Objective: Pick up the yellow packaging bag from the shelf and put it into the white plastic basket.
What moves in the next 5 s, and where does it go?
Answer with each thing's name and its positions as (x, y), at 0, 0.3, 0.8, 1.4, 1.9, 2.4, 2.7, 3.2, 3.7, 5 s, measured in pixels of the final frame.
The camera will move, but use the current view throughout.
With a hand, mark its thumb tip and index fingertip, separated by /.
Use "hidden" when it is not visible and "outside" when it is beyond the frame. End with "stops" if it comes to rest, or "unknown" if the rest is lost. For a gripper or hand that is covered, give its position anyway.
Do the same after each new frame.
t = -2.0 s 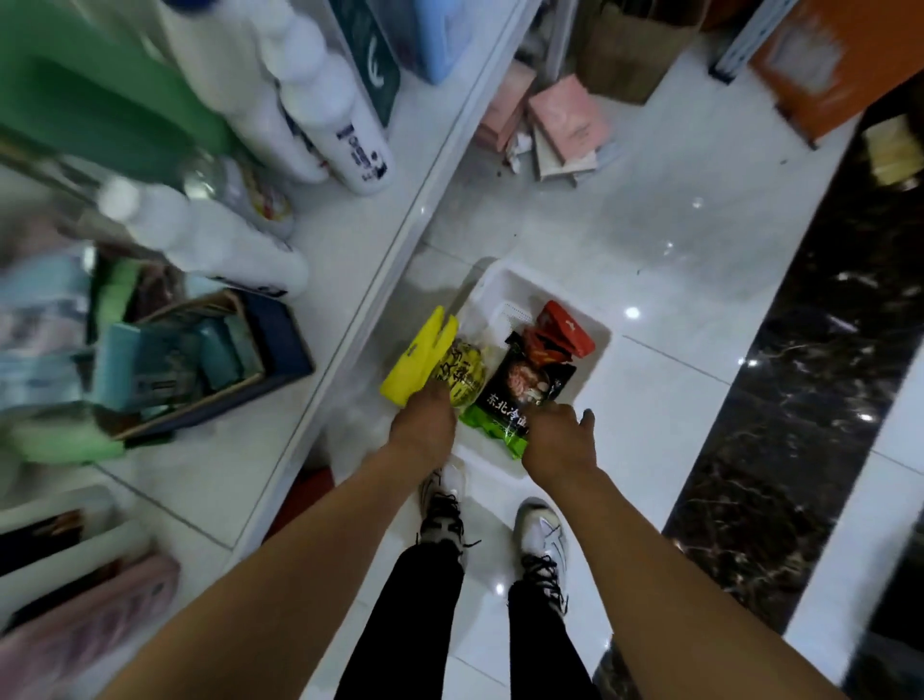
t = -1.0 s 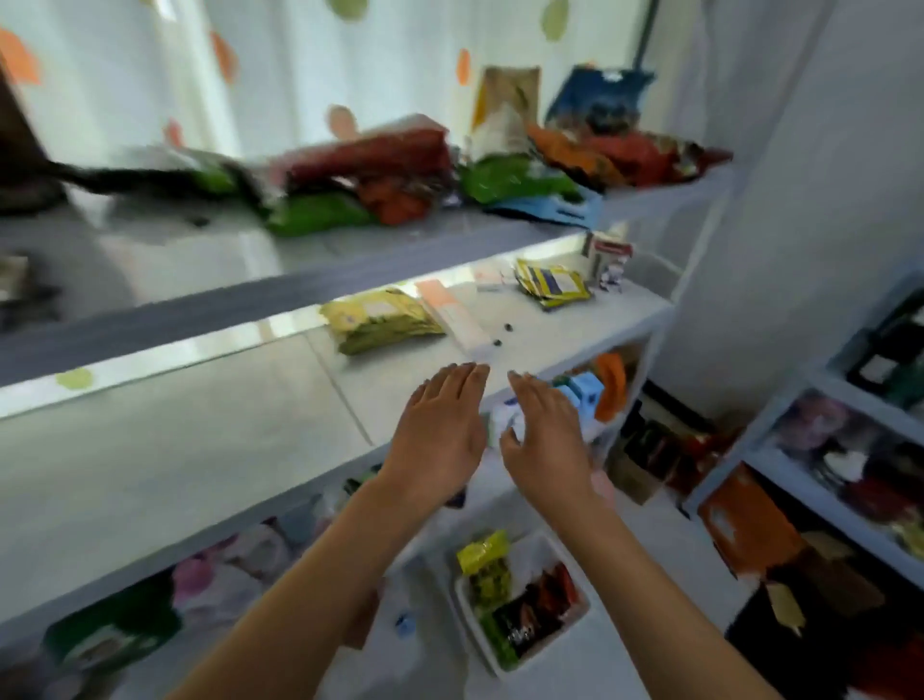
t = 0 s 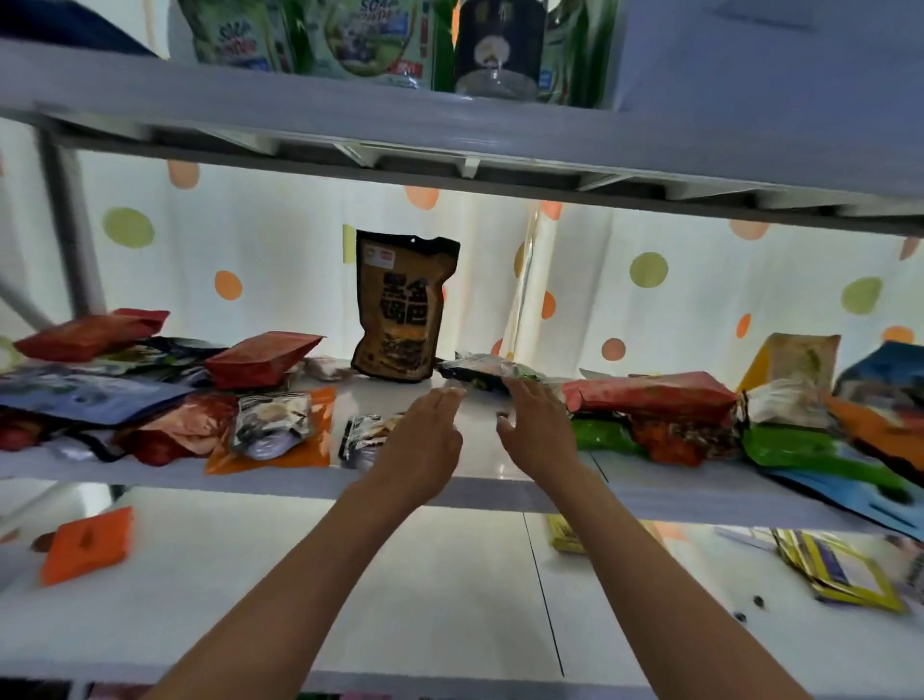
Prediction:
black and green noodle bag: (491, 374) (491, 374) (482, 369) (484, 352) (517, 311) (560, 408) (565, 547) outside outside outside
left hand: (451, 423)/(461, 383) (470, 423)/(478, 391) (465, 403)/(459, 374) (462, 405)/(463, 379) (473, 398)/(471, 371) (534, 446)/(533, 421) (555, 604)/(544, 550) outside outside outside
right hand: (502, 419)/(507, 376) (501, 393)/(501, 362) (499, 380)/(494, 369) (516, 365)/(507, 365) (543, 332)/(537, 329) (603, 440)/(594, 424) (627, 565)/(626, 539) outside outside outside

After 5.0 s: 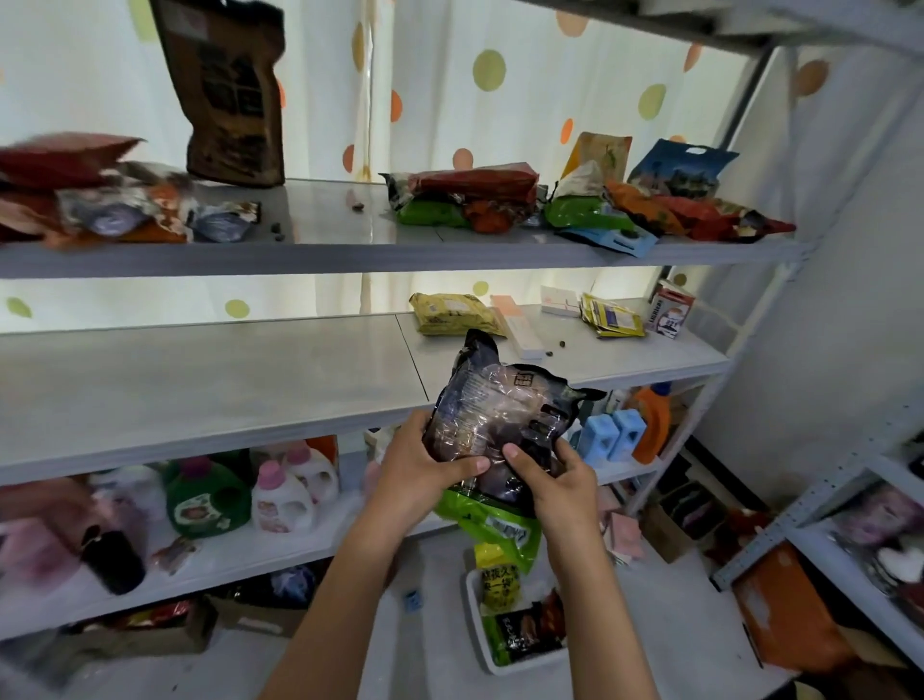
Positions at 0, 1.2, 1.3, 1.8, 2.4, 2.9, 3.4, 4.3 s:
black and green noodle bag: (498, 433) (359, 177) (353, 169) (335, 160) (330, 187) (312, 182) stops
red snack bag: (474, 182) (474, 182) (474, 182) (474, 182) (474, 182) (465, 168) (441, 163) (453, 331)
left hand: (494, 466)/(457, 422) (332, 205)/(328, 156) (324, 190)/(321, 143) (324, 163)/(315, 146) (337, 167)/(330, 159) (405, 174)/(409, 175) (370, 159)/(376, 168) (446, 291)/(439, 269)
right hand: (506, 451)/(518, 432) (364, 155)/(372, 164) (355, 144)/(367, 156) (334, 137)/(340, 139) (349, 171)/(352, 167) (442, 195)/(438, 184) (442, 135)/(441, 139) (498, 293)/(465, 292)

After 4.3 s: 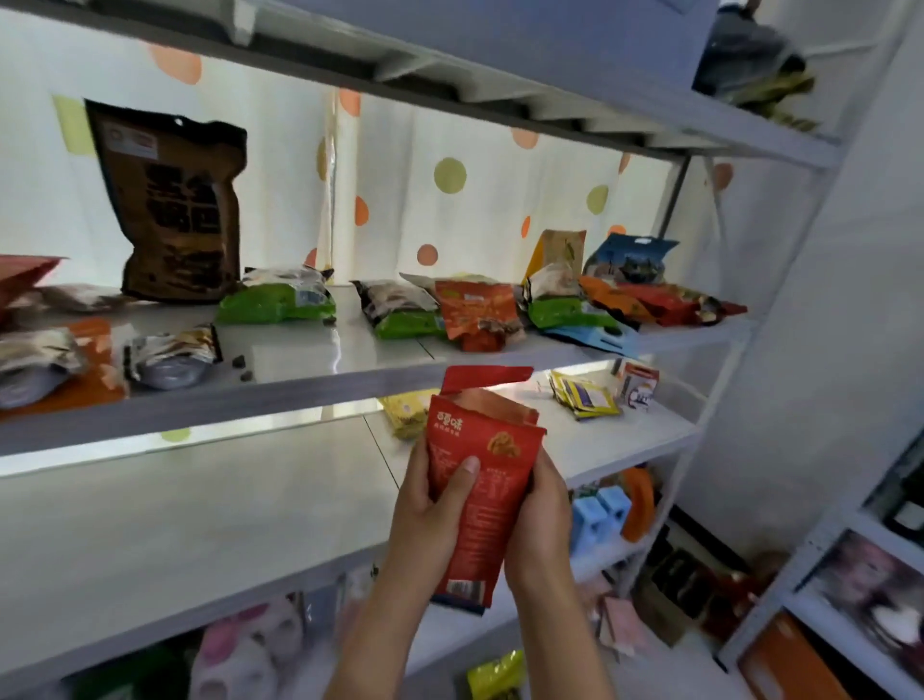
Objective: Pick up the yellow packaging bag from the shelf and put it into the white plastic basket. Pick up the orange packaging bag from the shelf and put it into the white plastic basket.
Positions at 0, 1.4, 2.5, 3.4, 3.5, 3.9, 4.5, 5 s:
red snack bag: (479, 491) outside (692, 575) (589, 611) (579, 628) (555, 671) (582, 629) (593, 638)
left hand: (476, 454)/(460, 421) (737, 663)/(720, 651) (688, 614)/(685, 599) (580, 621)/(579, 617) (569, 635)/(571, 630) (547, 675)/(551, 677) (589, 646)/(589, 645) (638, 551)/(637, 532)
right hand: (527, 441)/(488, 441) outside/(752, 681) (673, 572)/(693, 589) (610, 621)/(603, 605) (601, 636)/(595, 623) (575, 673)/(568, 668) (605, 643)/(603, 649) (666, 572)/(650, 559)

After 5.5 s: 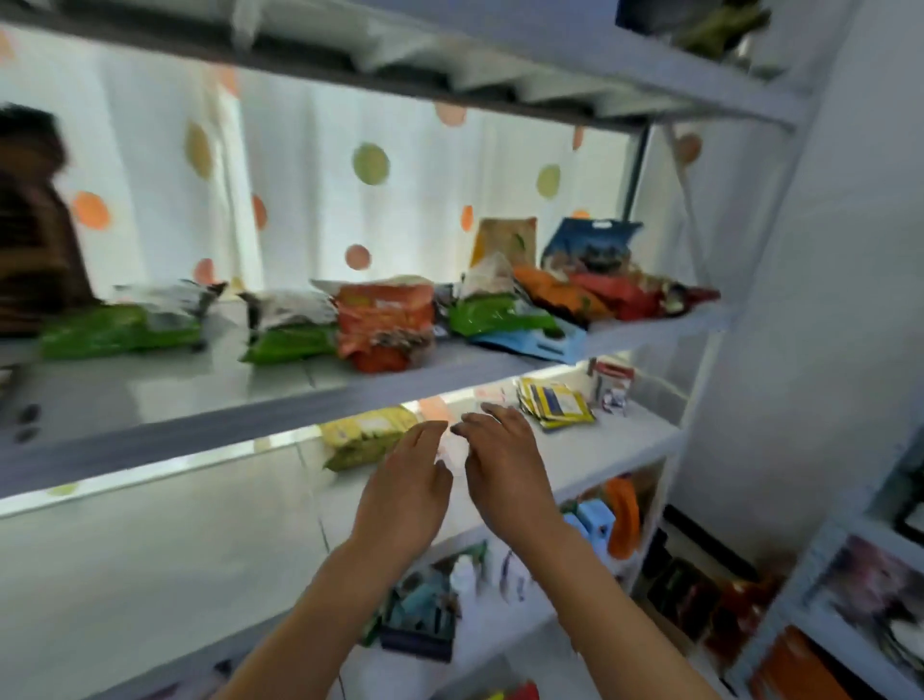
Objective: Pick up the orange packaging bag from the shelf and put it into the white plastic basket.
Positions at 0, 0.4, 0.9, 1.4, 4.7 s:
orange snack bag: (384, 325) (384, 325) (384, 325) (384, 325) (405, 613)
left hand: (440, 462)/(446, 416) (289, 386)/(289, 341) (228, 364)/(210, 325) (235, 368)/(215, 346) outside/(431, 696)
right hand: (486, 455)/(455, 432) (363, 362)/(338, 341) (298, 353)/(272, 309) (300, 338)/(285, 339) (444, 661)/(458, 610)

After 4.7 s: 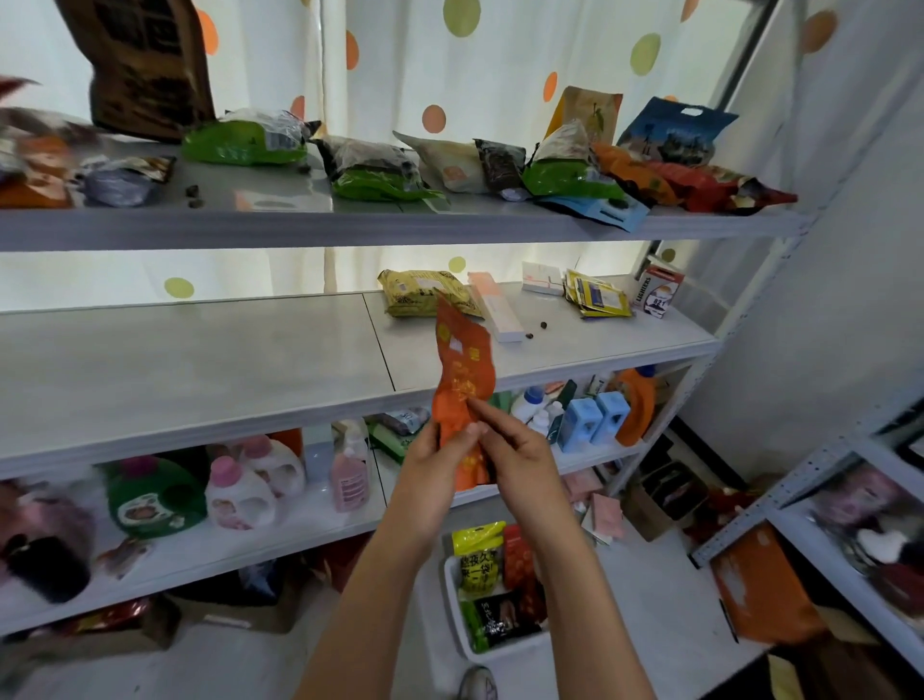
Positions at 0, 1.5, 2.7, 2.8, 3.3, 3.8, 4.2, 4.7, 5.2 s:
orange snack bag: (462, 387) (269, 171) (259, 176) stops
small black and white chestnut pouch: (501, 166) (501, 166) (499, 130) (497, 112) (493, 95) (463, 217) (394, 304) (356, 339) (383, 370)
left hand: (484, 424)/(485, 410) (254, 152)/(255, 180) (453, 185)/(454, 176) (456, 181)/(457, 172) (480, 147)/(473, 148) (452, 268)/(449, 259) (394, 352)/(388, 347) (352, 379)/(351, 373) (372, 372)/(379, 367)
right hand: (483, 432)/(496, 408) (300, 172)/(295, 186) (511, 156)/(513, 148) (510, 143)/(509, 139) (504, 129)/(495, 117) (468, 259)/(458, 260) (408, 345)/(398, 343) (374, 378)/(361, 381) (391, 372)/(382, 384)

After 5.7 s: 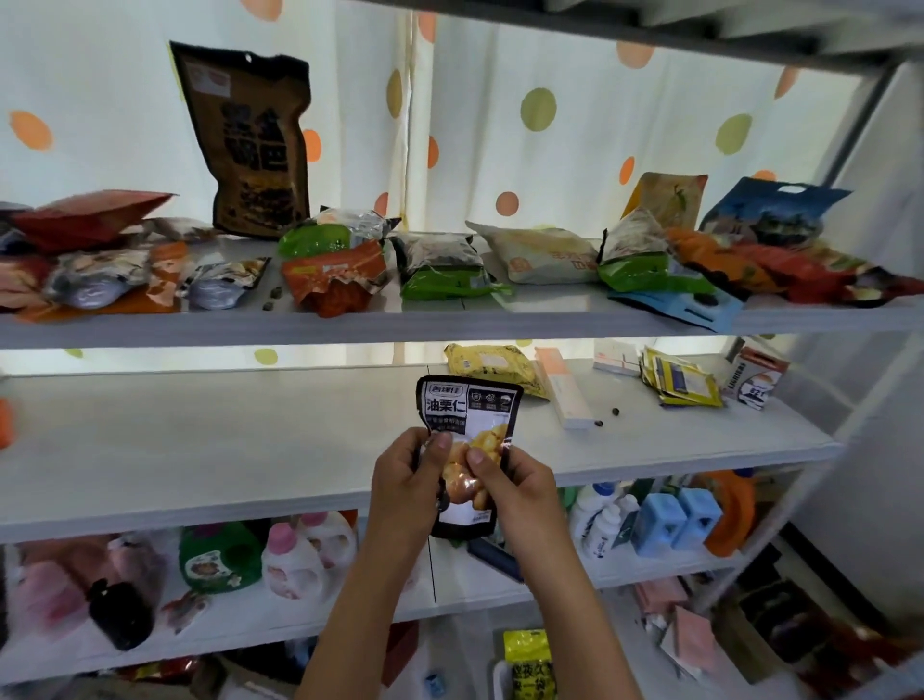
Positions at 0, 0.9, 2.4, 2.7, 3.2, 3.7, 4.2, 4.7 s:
small black and white chestnut pouch: (466, 452) (463, 217) (421, 237) (416, 252) stops
large white bag with yellow edge and orange panel: (539, 254) (539, 254) (496, 181) (499, 131) (579, 184) (632, 319) (667, 469) (718, 487)
left hand: (441, 433)/(450, 456) (483, 237)/(451, 194) (458, 229)/(446, 241) (478, 215)/(452, 230) (537, 227)/(529, 241) (590, 329)/(573, 307) (678, 476)/(649, 437) (863, 590)/(752, 499)
right hand: (472, 451)/(462, 461) (490, 207)/(483, 226) (567, 147)/(559, 164) (587, 118)/(575, 135) (671, 197)/(673, 184) (683, 417)/(677, 400) (716, 545)/(696, 517) (760, 603)/(758, 608)

